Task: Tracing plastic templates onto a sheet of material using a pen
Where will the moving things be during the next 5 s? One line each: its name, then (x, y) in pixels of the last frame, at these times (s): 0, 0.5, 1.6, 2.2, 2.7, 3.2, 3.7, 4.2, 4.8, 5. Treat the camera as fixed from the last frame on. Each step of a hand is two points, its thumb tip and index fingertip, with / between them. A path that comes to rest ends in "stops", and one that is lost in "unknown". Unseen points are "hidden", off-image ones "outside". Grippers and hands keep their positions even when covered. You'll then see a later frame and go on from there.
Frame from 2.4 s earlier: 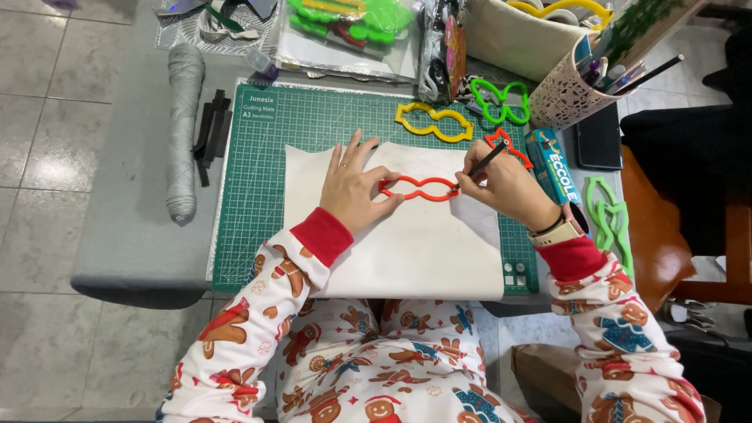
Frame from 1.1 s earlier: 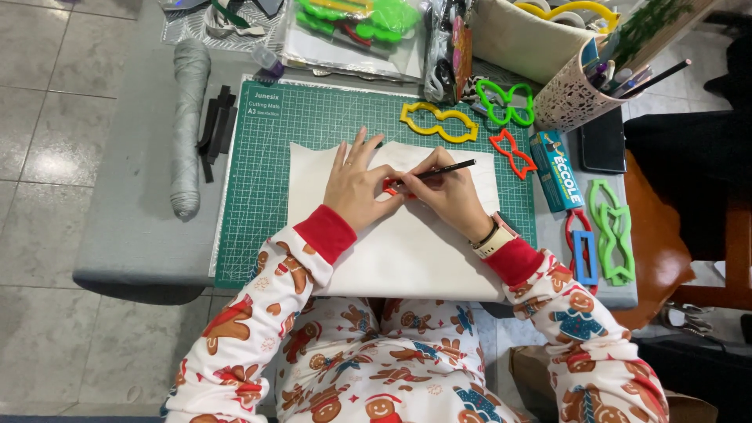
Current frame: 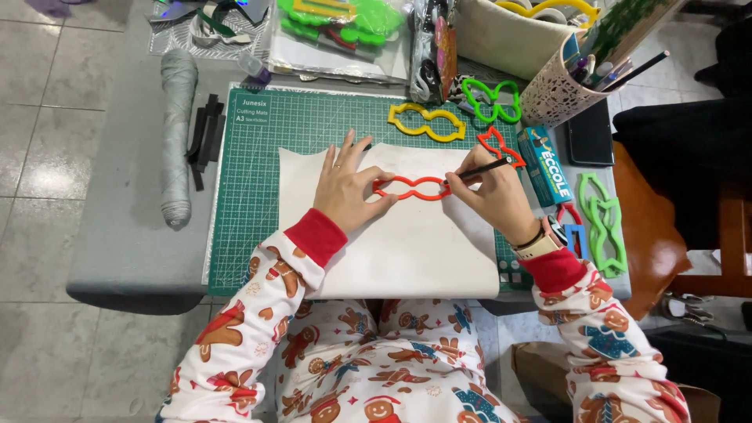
red double-oval bow template: (411, 188) (413, 188) (417, 199) (416, 203) (416, 203) (416, 203) (404, 206) (403, 206) (405, 206) (413, 204)
black pencil: (477, 170) (480, 195) (477, 214) (478, 215) (478, 215) (494, 202) (426, 191) (421, 194) (429, 187) (442, 181)
left hand: (397, 198)/(389, 177) (397, 199)/(391, 176) (397, 223)/(383, 187) (394, 215)/(384, 192) (395, 213)/(389, 193) (396, 214)/(392, 192) (391, 213)/(390, 193) (388, 213)/(391, 192) (394, 213)/(391, 192) (397, 214)/(392, 192)
right hand: (444, 178)/(459, 174) (459, 181)/(451, 168) (453, 207)/(456, 195) (453, 208)/(455, 196) (453, 208)/(455, 196) (473, 193)/(451, 183) (391, 195)/(406, 191) (390, 200)/(404, 196) (397, 197)/(411, 193) (416, 194)/(428, 189)

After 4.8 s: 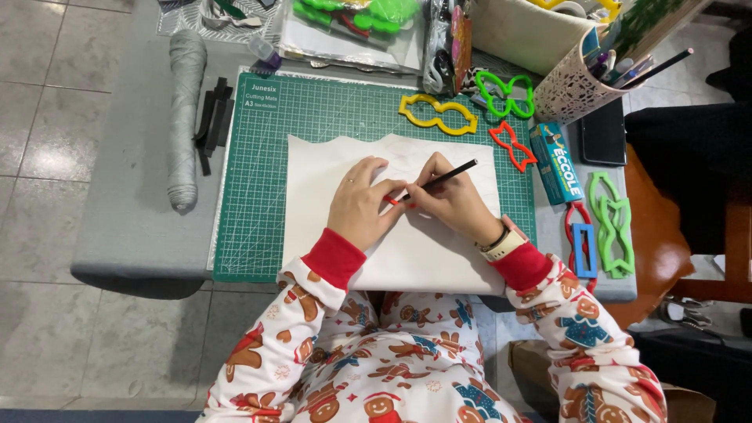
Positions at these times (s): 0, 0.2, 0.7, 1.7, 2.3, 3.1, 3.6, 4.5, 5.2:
red double-oval bow template: (414, 199) (422, 197) (423, 196) (424, 195) (421, 197) (423, 195) (425, 197) (426, 200) (429, 211)
black pencil: (439, 180) (453, 173) (465, 169) (494, 179) (440, 183) (450, 189) (469, 183) (488, 211) (492, 220)
left hand: (402, 205)/(400, 183) (405, 206)/(401, 183) (405, 206)/(402, 182) (405, 205)/(401, 182) (401, 204)/(401, 183) (404, 206)/(401, 184) (404, 206)/(401, 183) (404, 209)/(403, 184) (409, 233)/(395, 184)
right hand: (407, 189)/(421, 185) (426, 186)/(438, 181) (437, 183)/(448, 178) (467, 190)/(476, 184) (408, 192)/(421, 183) (421, 191)/(433, 188) (439, 190)/(453, 184) (462, 207)/(464, 190) (463, 221)/(468, 210)

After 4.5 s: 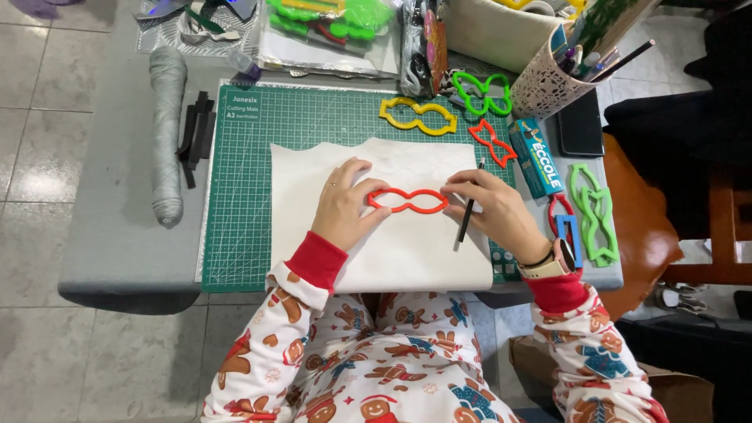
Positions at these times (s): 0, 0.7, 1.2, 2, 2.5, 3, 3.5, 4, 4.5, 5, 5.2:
red double-oval bow template: (409, 201) (412, 211) (412, 210) (412, 213) (411, 213) (412, 214) (411, 214) (403, 215) (401, 215) (408, 213) (409, 214)
black pencil: (469, 208) (474, 217) (474, 217) (474, 217) (473, 218) (471, 219) (441, 190) (419, 204) (417, 206) (429, 193) (438, 185)
left hand: (389, 211)/(387, 187) (394, 234)/(378, 187) (389, 230)/(379, 197) (387, 224)/(380, 203) (388, 223)/(386, 201) (394, 224)/(392, 203) (396, 224)/(390, 202) (389, 223)/(388, 202) (388, 223)/(388, 204) (395, 225)/(391, 200) (396, 226)/(391, 201)
right hand: (444, 206)/(445, 189) (446, 220)/(450, 209) (448, 215)/(450, 205) (448, 218)/(448, 205) (450, 220)/(448, 206) (450, 221)/(446, 209) (416, 204)/(423, 194) (389, 207)/(403, 204) (386, 211)/(400, 206) (402, 205)/(416, 199) (413, 199)/(423, 194)

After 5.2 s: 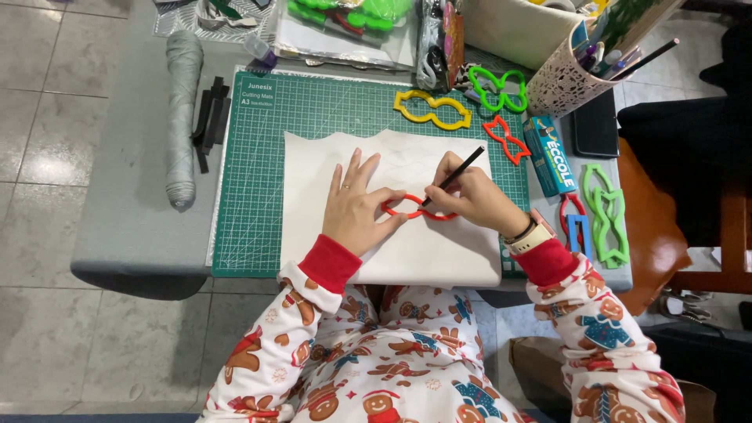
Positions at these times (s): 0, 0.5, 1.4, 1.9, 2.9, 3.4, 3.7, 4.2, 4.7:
red double-oval bow template: (421, 207) (423, 207) (423, 207) (419, 207) (421, 206) (422, 208) (423, 207) (421, 221) (425, 227)
black pencil: (451, 177) (467, 181) (489, 188) (442, 194) (456, 197) (486, 185) (492, 195) (485, 223) (491, 233)
left hand: (406, 218)/(403, 192) (407, 219)/(403, 193) (407, 217)/(402, 193) (407, 216)/(402, 193) (407, 217)/(402, 193) (406, 218)/(402, 193) (406, 218)/(402, 193) (414, 237)/(403, 203) (395, 210)/(394, 189)
right hand: (425, 191)/(436, 186) (439, 195)/(449, 190) (464, 198)/(476, 192) (412, 201)/(423, 194) (432, 202)/(444, 199) (454, 193)/(469, 192) (465, 200)/(478, 199) (460, 226)/(459, 216) (463, 236)/(465, 225)

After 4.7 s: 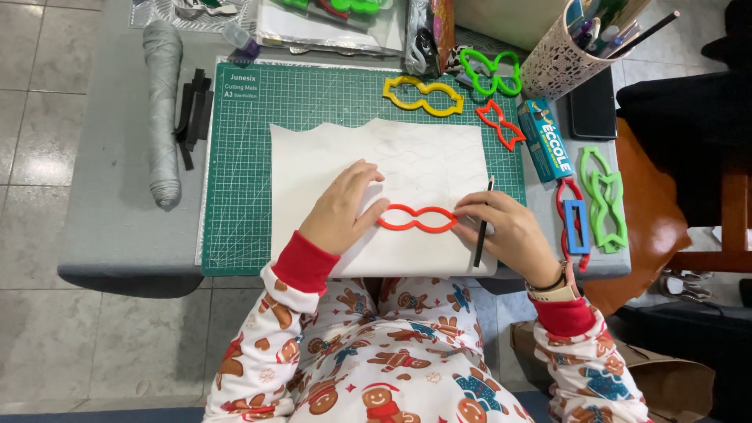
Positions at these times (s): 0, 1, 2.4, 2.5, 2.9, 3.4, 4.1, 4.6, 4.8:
black pencil: (483, 223) (478, 218) (503, 195) (470, 191) (419, 214) (414, 218) (433, 198) (445, 188) (446, 187)
left hand: (385, 203)/(383, 181) (389, 228)/(379, 203) (394, 224)/(385, 201) (395, 225)/(386, 202) (386, 222)/(385, 204) (385, 221)/(386, 204) (392, 225)/(385, 202) stops
right hand: (455, 226)/(456, 216) (450, 219)/(451, 206) (463, 189)/(461, 186) (427, 205)/(443, 196) (384, 210)/(402, 211) (376, 215)/(391, 215) (402, 214)/(414, 206) (412, 206)/(425, 200) (413, 206)/(425, 201)

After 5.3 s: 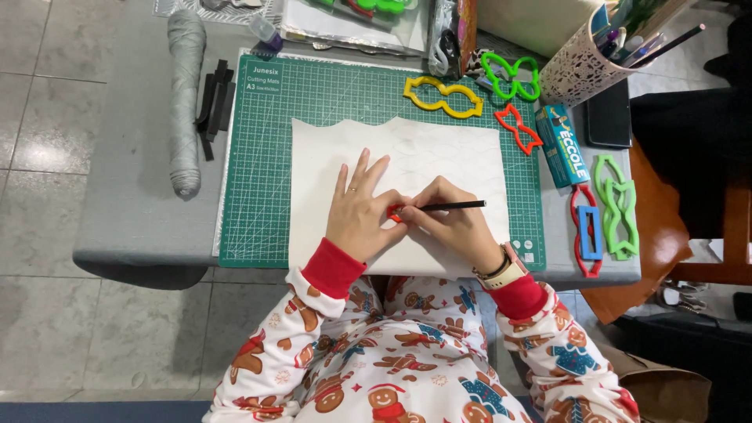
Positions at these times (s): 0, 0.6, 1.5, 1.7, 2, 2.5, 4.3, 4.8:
black pencil: (443, 207) (461, 211) (505, 202) (503, 207) (508, 205) (511, 199) (472, 227) (471, 222)
right hand: (404, 213)/(418, 208) (428, 209)/(442, 209) (470, 207)/(485, 207) (469, 210)/(484, 209) (471, 210)/(486, 209) (472, 209)/(489, 205) (443, 236)/(443, 211) (441, 231)/(442, 205)

